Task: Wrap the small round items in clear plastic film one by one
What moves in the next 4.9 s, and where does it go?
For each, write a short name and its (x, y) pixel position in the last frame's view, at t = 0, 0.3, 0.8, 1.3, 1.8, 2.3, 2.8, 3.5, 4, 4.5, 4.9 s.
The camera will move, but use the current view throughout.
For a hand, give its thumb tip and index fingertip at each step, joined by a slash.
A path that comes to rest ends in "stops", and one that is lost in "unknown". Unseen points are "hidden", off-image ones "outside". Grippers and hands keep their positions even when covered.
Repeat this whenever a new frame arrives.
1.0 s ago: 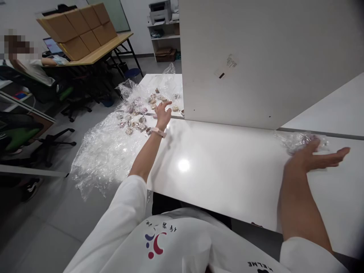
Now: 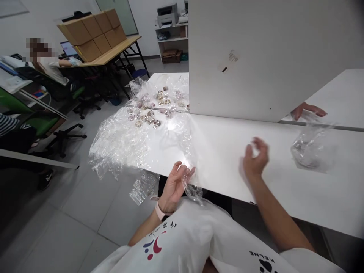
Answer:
clear plastic film sheet: (182, 152) (197, 170) (208, 168) (233, 166) (240, 164) (240, 164) (240, 164) (244, 174) (221, 149) (224, 157) (218, 160)
small round copper-colored item: hidden hidden hidden (156, 126) (154, 123) (169, 115) (207, 144) (214, 164) stops
left hand: (184, 169)/(180, 163) (197, 196)/(200, 179) (194, 171)/(200, 173) (191, 184)/(187, 182) (164, 128)/(162, 121) (172, 117)/(172, 112) (206, 143)/(209, 135) (205, 185)/(206, 184) (195, 153)/(196, 148) (208, 162)/(207, 154) (208, 170)/(212, 162)
right hand: (249, 147)/(253, 140) (207, 159)/(192, 165) (232, 169)/(229, 157) (280, 149)/(281, 138) (210, 160)/(209, 149) unknown

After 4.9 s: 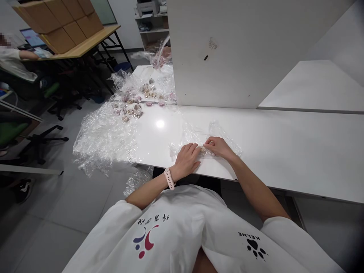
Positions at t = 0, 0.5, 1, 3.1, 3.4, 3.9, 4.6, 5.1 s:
clear plastic film sheet: (206, 144) (206, 155) (203, 149) hidden (280, 102) (280, 102) hidden hidden
small round copper-colored item: (202, 149) (200, 161) (199, 150) hidden hidden (278, 103) hidden hidden
clear plastic film sheet: hidden hidden hidden hidden (165, 102) (179, 124) (182, 159) (188, 160)
small round pink item: hidden hidden hidden hidden hidden (176, 114) (179, 135) (181, 138)
left hand: (198, 156)/(201, 147) (198, 156)/(195, 158) (189, 151)/(192, 141) (191, 153)/(193, 155) (180, 125)/(176, 120) (191, 143)/(192, 146) (164, 172)/(166, 177) (185, 141)/(185, 138)
right hand: (204, 145)/(207, 147) (207, 162)/(215, 168) (210, 152)/(213, 159) unknown

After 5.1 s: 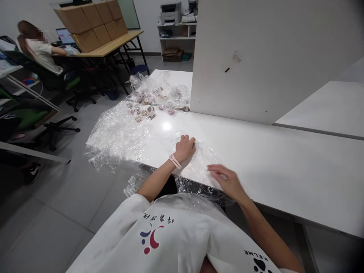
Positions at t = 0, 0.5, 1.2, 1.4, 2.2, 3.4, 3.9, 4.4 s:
clear plastic film sheet: (196, 168) (197, 165) (211, 158) (211, 158) (211, 158) (219, 150) (214, 158) (214, 159)
small round pink item: (192, 145) (201, 160) (205, 161) (205, 161) (205, 161) (205, 161) (209, 156) (210, 156)
small round pale pink item: (171, 111) (171, 111) (171, 111) (170, 111) (201, 158) (201, 153) stops
left hand: (194, 148)/(195, 145) (188, 161)/(190, 158) (197, 140)/(199, 138) (174, 114)/(175, 111) (197, 155)/(211, 145) (207, 151)/(207, 148) (202, 153)/(198, 149) (196, 148)/(197, 149)
right hand: (214, 171)/(209, 169) (199, 152)/(202, 155) (214, 156)/(213, 146) (208, 163)/(207, 153) (212, 158)/(208, 150) (212, 164)/(211, 151) (215, 153)/(216, 152) (223, 160)/(219, 155)

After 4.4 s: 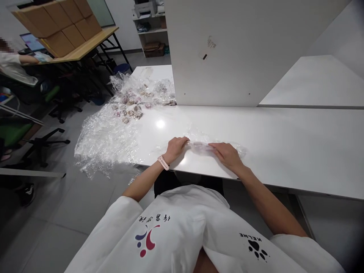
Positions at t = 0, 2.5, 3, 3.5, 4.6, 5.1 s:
clear plastic film sheet: (205, 149) (275, 102) hidden hidden hidden hidden
clear plastic film sheet: hidden (152, 78) (146, 41) (196, 141) (198, 140) (198, 140)
small round pink metallic item: hidden hidden hidden hidden (151, 104) (156, 125)
left hand: (187, 141)/(189, 142) (164, 101)/(166, 98) (152, 88)/(144, 66) (204, 165)/(205, 167) (149, 107)/(151, 101) (154, 127)/(157, 121)
right hand: (213, 149)/(209, 145) (258, 127)/(266, 119) unknown

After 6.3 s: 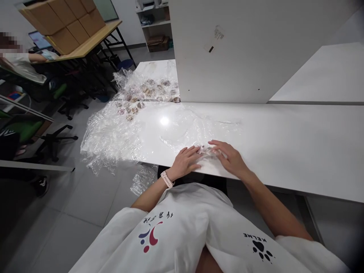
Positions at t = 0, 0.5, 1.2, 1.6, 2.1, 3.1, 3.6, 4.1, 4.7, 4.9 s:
clear plastic film sheet: (199, 136) (204, 132) (208, 140) (207, 143) (206, 137) hidden hidden hidden hidden hidden
small round pink metallic item: (200, 152) (198, 137) (202, 140) (203, 143) (202, 133) hidden hidden hidden hidden hidden
small round silvery item: (209, 152) (210, 135) (210, 140) (209, 144) (212, 137) hidden hidden hidden hidden hidden
clear plastic film sheet: hidden hidden hidden hidden hidden (155, 83) (152, 84) (165, 113) (217, 151) (230, 150)
left hand: (201, 164)/(203, 156) (194, 133)/(197, 125) (202, 137)/(202, 136) (194, 148)/(201, 135) (198, 133)/(200, 126) (173, 120)/(174, 119) (148, 102)/(145, 90) (181, 125)/(182, 126) (208, 174)/(212, 167) (198, 139)/(201, 138)
right hand: (215, 151)/(210, 152) (206, 130)/(208, 133) (214, 137)/(212, 138) (215, 141)/(213, 137) (216, 150)/(218, 142) unknown

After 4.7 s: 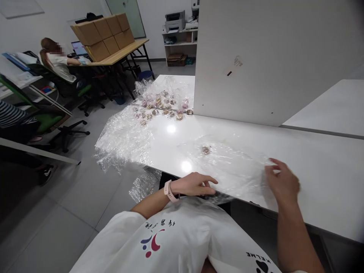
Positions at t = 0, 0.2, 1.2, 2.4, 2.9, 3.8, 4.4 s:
clear plastic film sheet: (227, 167) (240, 168) (250, 161) (250, 161) (250, 161) (225, 149) (224, 150)
small round gold item: (205, 150) (205, 150) (215, 145) (231, 170) (231, 170) (217, 159) (220, 159)
small round pink metallic item: (171, 114) (171, 114) (184, 112) (211, 163) (204, 166) (204, 154) (207, 158)
left hand: (216, 189)/(220, 182) (208, 152)/(211, 151) (183, 120)/(186, 114) (222, 177)/(219, 158) (197, 182)/(198, 171) (195, 140)/(194, 142) (202, 173)/(210, 157)
right hand: (265, 166)/(268, 158) (257, 161)/(254, 152) (218, 145)/(215, 140) (333, 182)/(324, 164) (234, 165)/(229, 154) (240, 154)/(238, 155) (220, 172)/(219, 160)

